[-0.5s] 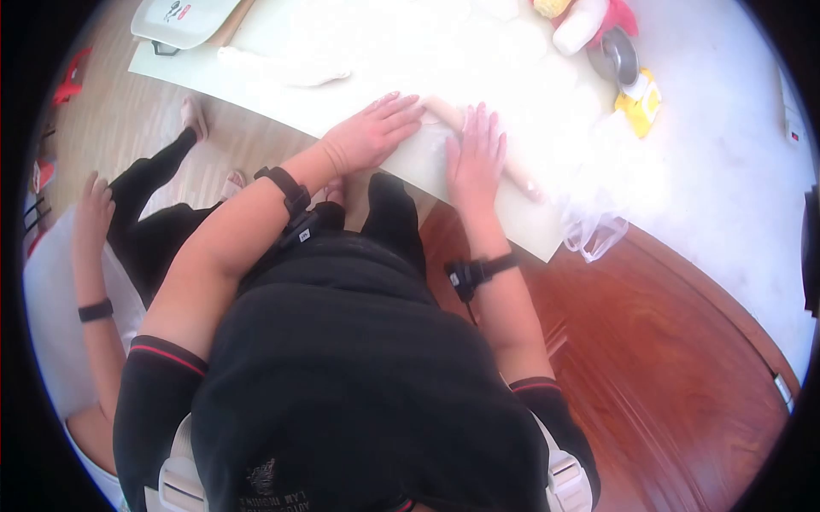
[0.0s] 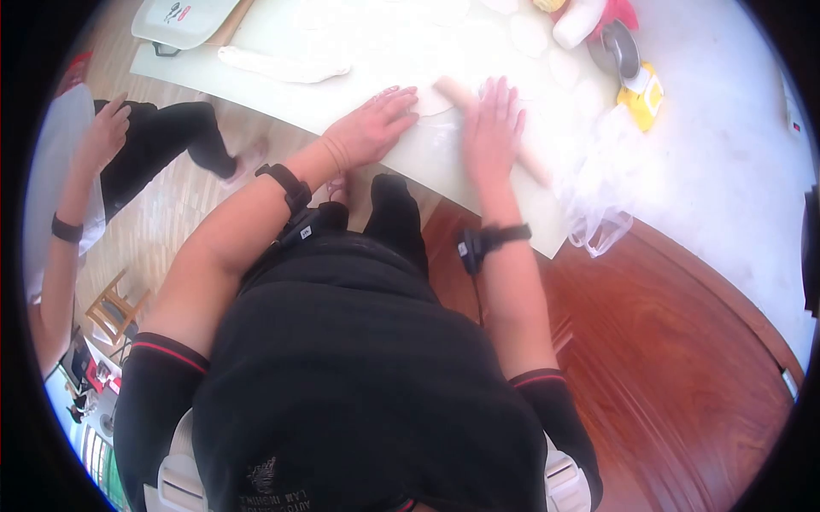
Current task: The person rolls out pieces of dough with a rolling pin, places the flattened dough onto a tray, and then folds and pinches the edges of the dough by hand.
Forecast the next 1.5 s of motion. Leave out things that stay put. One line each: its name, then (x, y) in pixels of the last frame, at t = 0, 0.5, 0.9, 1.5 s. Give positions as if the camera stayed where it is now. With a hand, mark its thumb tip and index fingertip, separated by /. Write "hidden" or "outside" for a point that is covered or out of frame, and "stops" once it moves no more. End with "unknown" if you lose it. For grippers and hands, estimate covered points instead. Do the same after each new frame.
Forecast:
left hand: (391, 129)/(414, 112) (402, 139)/(431, 121) (393, 147)/(420, 128) (394, 143)/(418, 127)
right hand: (464, 109)/(490, 81) (476, 125)/(492, 103) (461, 114)/(479, 85) (458, 110)/(481, 79)

